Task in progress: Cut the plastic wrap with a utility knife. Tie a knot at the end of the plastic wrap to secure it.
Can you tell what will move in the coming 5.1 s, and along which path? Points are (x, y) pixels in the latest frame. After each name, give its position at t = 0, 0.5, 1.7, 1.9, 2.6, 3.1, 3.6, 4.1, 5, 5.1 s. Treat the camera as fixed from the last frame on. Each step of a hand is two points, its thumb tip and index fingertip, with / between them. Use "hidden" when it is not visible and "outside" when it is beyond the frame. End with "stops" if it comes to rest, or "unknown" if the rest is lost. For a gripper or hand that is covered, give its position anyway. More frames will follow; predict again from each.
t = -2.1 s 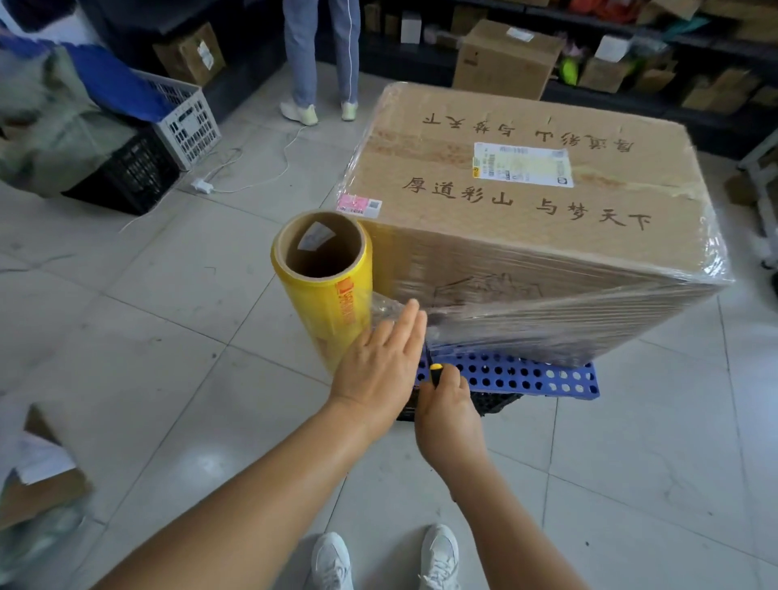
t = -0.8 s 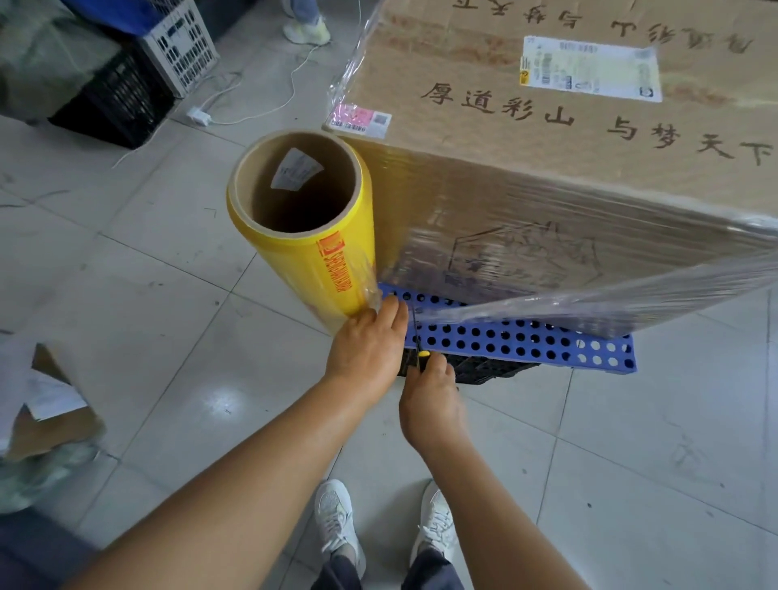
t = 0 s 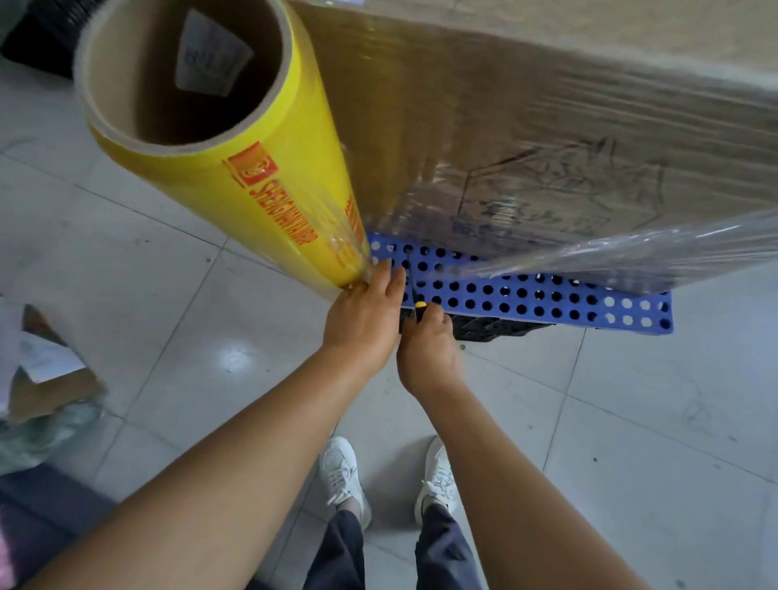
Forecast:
yellow and black utility knife: (419, 308) (419, 320) (452, 320) (489, 287) outside outside outside stops
clear plastic wrap end: (444, 276) (447, 285) (567, 271) (567, 271) (567, 271) (567, 271) (567, 271) (560, 272) (576, 287) (570, 292)
left hand: (383, 302)/(397, 253) (385, 312)/(397, 267) (429, 326)/(424, 272) (458, 304)/(441, 244) (632, 155)/(576, 31) (605, 207)/(546, 133) (557, 331)/(519, 278) (560, 283)/(548, 252) (558, 287)/(566, 295) (543, 287)/(548, 295)
right hand: (414, 319)/(424, 313) (410, 335)/(420, 327) (449, 332)/(458, 318) (493, 307)/(498, 270) outside outside (631, 294)/(583, 255) (627, 299)/(586, 275) (633, 297)/(590, 272) (644, 290)/(593, 272)

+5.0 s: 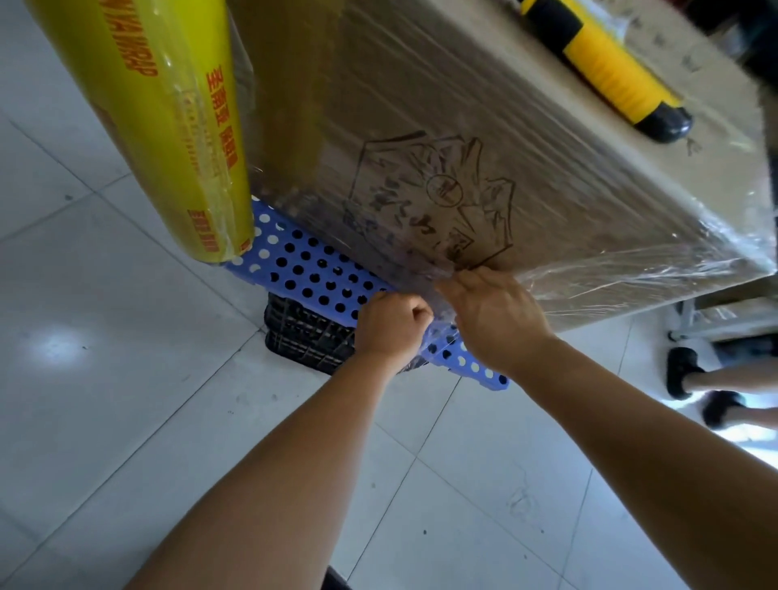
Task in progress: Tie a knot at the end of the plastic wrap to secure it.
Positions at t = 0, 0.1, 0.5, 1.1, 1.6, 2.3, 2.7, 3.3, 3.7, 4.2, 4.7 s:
clear plastic wrap end: (438, 316) (431, 319) (450, 316) (454, 335) (456, 325) (447, 330) (446, 328) (431, 308) (433, 315) (437, 303) (423, 293)
left hand: (422, 309)/(427, 320) (409, 305)/(412, 317) (440, 315)/(439, 322) (441, 333)/(432, 307) (456, 332)/(444, 319) (428, 316)/(447, 327) (434, 314)/(447, 319) (423, 316)/(426, 316) (416, 302)/(420, 308) (462, 328)/(429, 292) (392, 309)/(391, 316)
right hand: (479, 333)/(451, 299) (488, 327)/(452, 299) (470, 301)/(439, 289) (456, 281)/(460, 294) (457, 279)/(451, 286) (443, 346)/(449, 339) (449, 337)/(451, 350) (423, 302)/(426, 327) (453, 301)/(427, 285) (456, 269)/(445, 285) (453, 258)/(451, 277)

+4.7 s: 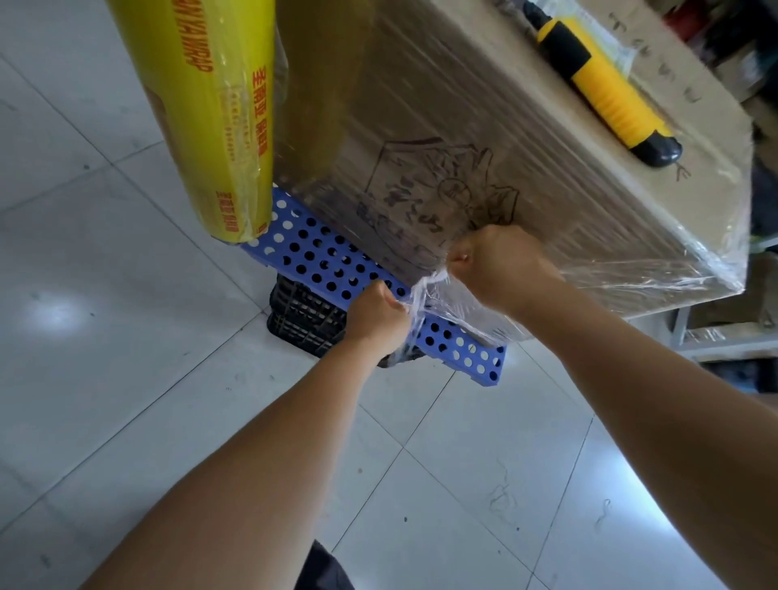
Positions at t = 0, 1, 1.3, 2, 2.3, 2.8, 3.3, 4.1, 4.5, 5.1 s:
clear plastic wrap end: (427, 287) (425, 278) (430, 274) (416, 263) (426, 253) (398, 247) (359, 234) (400, 242) (470, 254) (506, 259)
left hand: (397, 300)/(396, 305) (383, 261)/(384, 269) (376, 263)/(376, 268) (379, 245)/(376, 252) (384, 236)/(385, 243) (379, 231)/(381, 231) (323, 209)/(334, 188) (331, 245)/(332, 221) (381, 246)/(390, 227) (406, 227)/(413, 214)
right hand: (458, 256)/(455, 274) (485, 277)/(482, 277) (516, 262)/(509, 271) (470, 293)/(460, 284) (483, 261)/(466, 265) (428, 258)/(410, 251) (385, 256)/(370, 243) (461, 256)/(443, 243) (566, 263)/(547, 248) (621, 279)/(591, 280)

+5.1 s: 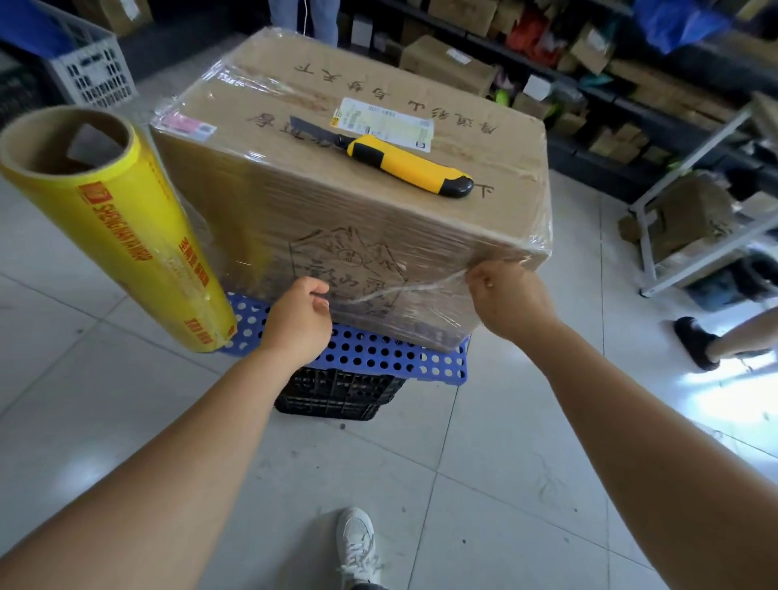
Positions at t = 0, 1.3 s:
clear plastic wrap end: (399, 290) (292, 302)
left hand: (319, 295)/(325, 283) (268, 310)/(273, 295)
right hand: (479, 273)/(467, 279) (315, 318)/(307, 310)

